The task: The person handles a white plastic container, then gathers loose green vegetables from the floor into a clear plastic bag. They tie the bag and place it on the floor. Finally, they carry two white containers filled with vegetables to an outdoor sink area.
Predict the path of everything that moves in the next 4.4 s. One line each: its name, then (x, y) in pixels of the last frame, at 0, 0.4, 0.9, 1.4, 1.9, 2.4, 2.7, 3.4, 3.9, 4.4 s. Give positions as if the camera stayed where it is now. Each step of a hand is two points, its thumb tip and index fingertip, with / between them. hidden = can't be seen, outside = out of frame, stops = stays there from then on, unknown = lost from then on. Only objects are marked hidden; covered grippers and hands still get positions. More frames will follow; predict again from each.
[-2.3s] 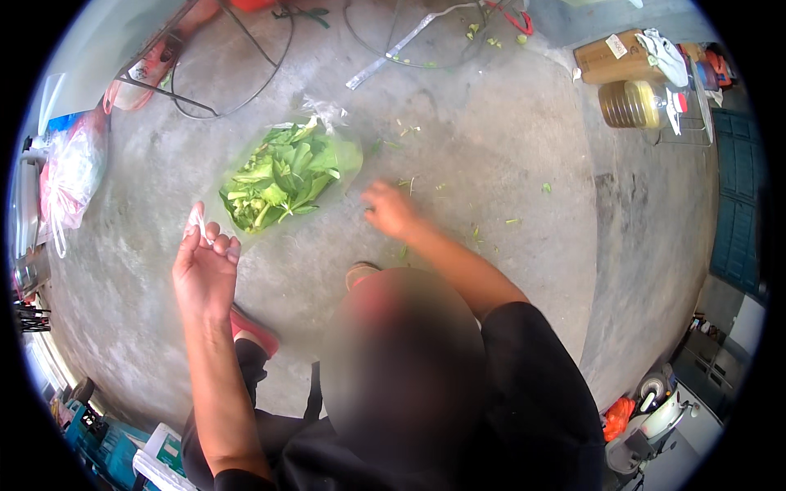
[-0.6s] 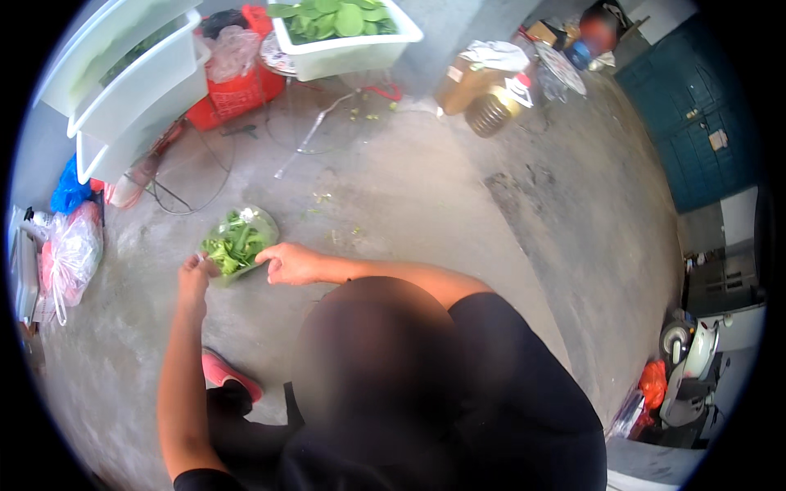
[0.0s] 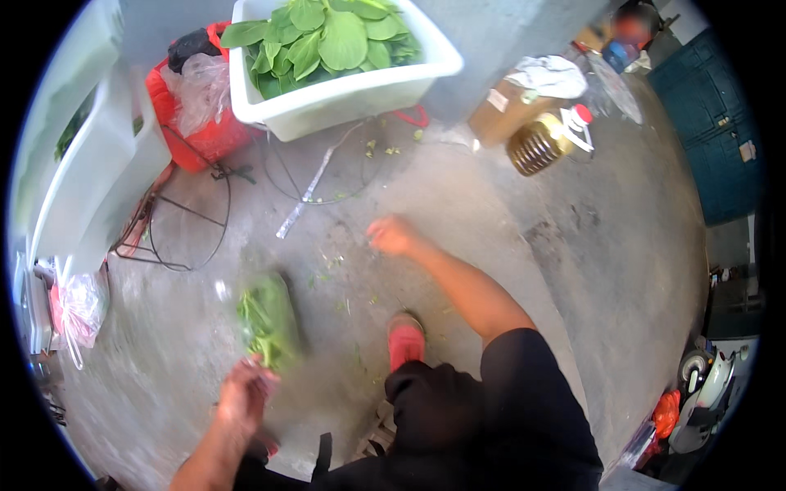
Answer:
clear plastic bag of vegetable scraps: (267, 322) (272, 315) (275, 316) (281, 309) (283, 310) (284, 304) (281, 303) (269, 305) (248, 320) (219, 332)
handful of green vegetable scraps: (381, 150) (381, 150) (381, 150) (381, 150) (389, 157) (397, 165) (402, 169) (336, 217) hidden hidden
left hand: (258, 369)/(260, 358) (260, 352)/(264, 348) (267, 345)/(265, 342) (277, 331)/(274, 330) (277, 333)/(277, 332) (278, 330)/(279, 328) (280, 336)/(280, 331) (267, 341)/(262, 332) (246, 365)/(242, 353) (204, 364)/(205, 362)
right hand: (374, 243)/(372, 236) (387, 159)/(389, 149) (410, 133)/(411, 136) (379, 128)/(381, 125) (378, 136)/(380, 137) (356, 160)/(356, 155) (398, 157)/(396, 157) (334, 222)/(334, 210) (258, 300)/(253, 290) (224, 290)/(226, 290)

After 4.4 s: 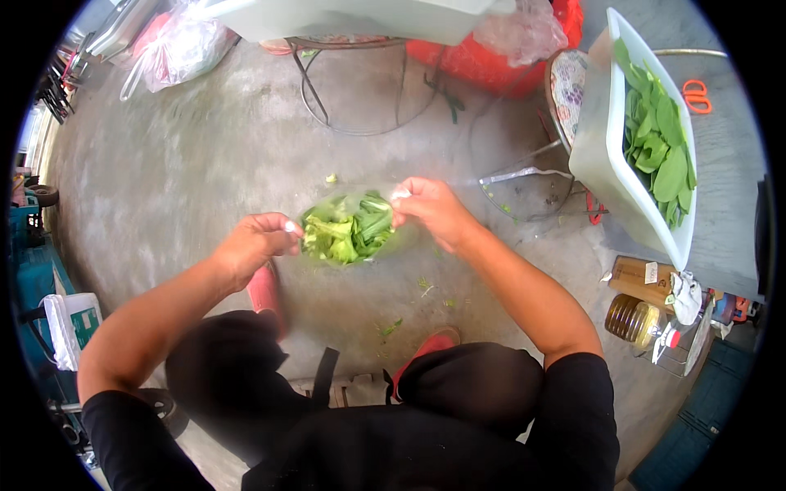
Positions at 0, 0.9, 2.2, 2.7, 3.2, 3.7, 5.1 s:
clear plastic bag of vegetable scraps: (346, 228) (220, 206) (250, 194) (224, 189) (261, 181) (292, 194) (259, 229)
left hand: (294, 237)/(299, 237) (260, 217)/(269, 203) (341, 235)/(351, 191) (335, 219)/(323, 178) (335, 206)/(345, 198) (329, 215)/(330, 231) (331, 219)/(324, 219)
right hand: (396, 201)/(395, 202) (314, 182)/(317, 169) (329, 224)/(329, 228) (340, 202)/(334, 200) (331, 243)/(324, 237) (337, 217)/(338, 208) (363, 191)/(377, 195)

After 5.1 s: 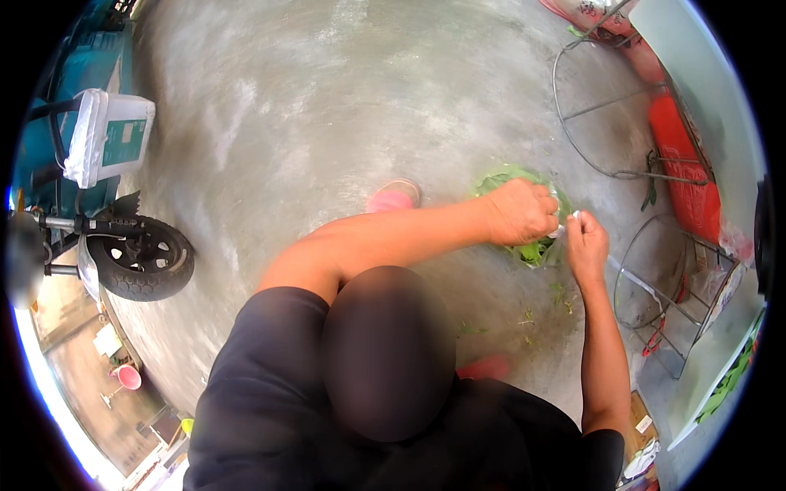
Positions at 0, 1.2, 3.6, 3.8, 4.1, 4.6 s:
left hand: (541, 227)/(537, 223) (506, 237)/(503, 225) unknown
right hand: (571, 217)/(578, 230) (599, 189)/(595, 199) (597, 342)/(597, 335) (574, 342)/(578, 331) (582, 336)/(590, 319) (594, 338)/(606, 318)

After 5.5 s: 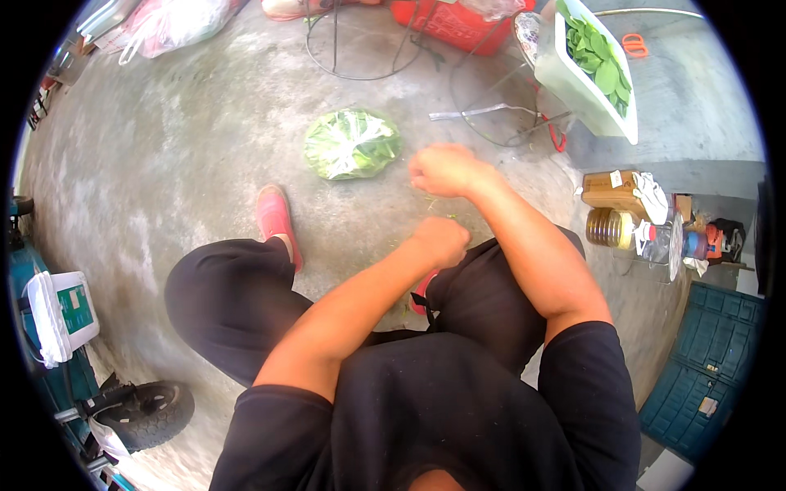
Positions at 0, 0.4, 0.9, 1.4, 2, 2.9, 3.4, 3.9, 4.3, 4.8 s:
clear plastic bag of vegetable scraps: (352, 144) (352, 144) (348, 142) (348, 138) (353, 130) (363, 147) (354, 152) (357, 159) (358, 161) (363, 147)
left hand: (462, 252)/(458, 250) (554, 269)/(546, 267) (358, 170)/(344, 162) (349, 138)/(351, 144) (362, 127)/(359, 106) (368, 133)/(375, 132) (373, 149)/(375, 143) (369, 148)/(364, 147) (358, 171)/(351, 168) (274, 150)/(268, 149)
right hand: (420, 184)/(423, 181) (432, 181)/(431, 179) (387, 132)/(383, 123) (376, 114)/(383, 119) (384, 108)/(392, 110) (383, 123)/(380, 125) (376, 149)/(371, 144) (376, 150)/(372, 150) (372, 158)/(373, 155) (371, 138)/(375, 133)

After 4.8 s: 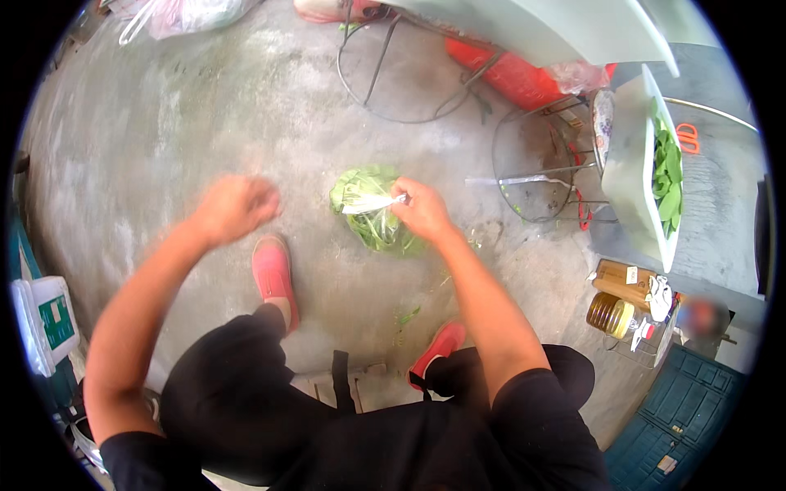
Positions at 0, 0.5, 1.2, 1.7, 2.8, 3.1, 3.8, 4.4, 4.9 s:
clear plastic bag of vegetable scraps: (378, 209) (321, 120) (292, 46) stops
left hand: (272, 214)/(265, 208) (285, 292)/(284, 291) (273, 265)/(266, 263) outside (389, 393)/(396, 377) (394, 405)/(388, 392) (394, 422)/(395, 405) (393, 430)/(394, 419) (374, 441)/(383, 424)
right hand: (392, 207)/(397, 201) (335, 86)/(342, 85) (495, 240)/(500, 240) (527, 247)/(521, 237) (394, 382)/(392, 378) (408, 395)/(406, 391) (422, 407)/(420, 404) (435, 435)/(433, 433) (420, 414)/(418, 412)

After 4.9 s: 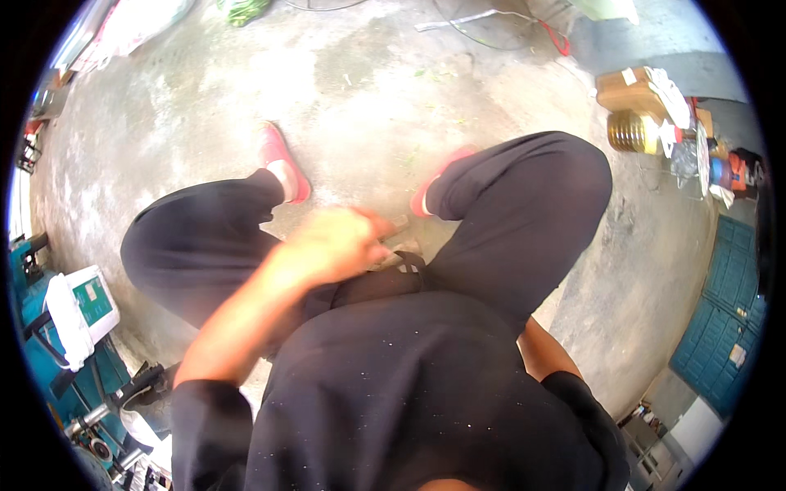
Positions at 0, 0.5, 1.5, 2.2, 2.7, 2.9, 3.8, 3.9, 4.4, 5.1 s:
white plastic tub of bok choy: (604, 9) (604, 9) (604, 9) (604, 9) (604, 9) (604, 9) (604, 9) (604, 9) outside (649, 69)
left hand: (380, 250)/(388, 227) (260, 179)/(267, 144) (183, 121)/(187, 91) (292, 216)/(293, 202) (297, 196)/(294, 191) (225, 115)/(234, 113) (403, 12)/(398, 7) (420, 18)/(417, 15) outside unknown
right hand: (465, 275)/(464, 277) (513, 254)/(511, 257) (650, 97)/(638, 103) (518, 111)/(513, 96) (518, 77)/(531, 90) (479, 86)/(490, 92) outside/(570, 9) outside/(570, 10) (573, 8)/(566, 13) (656, 195)/(644, 166)

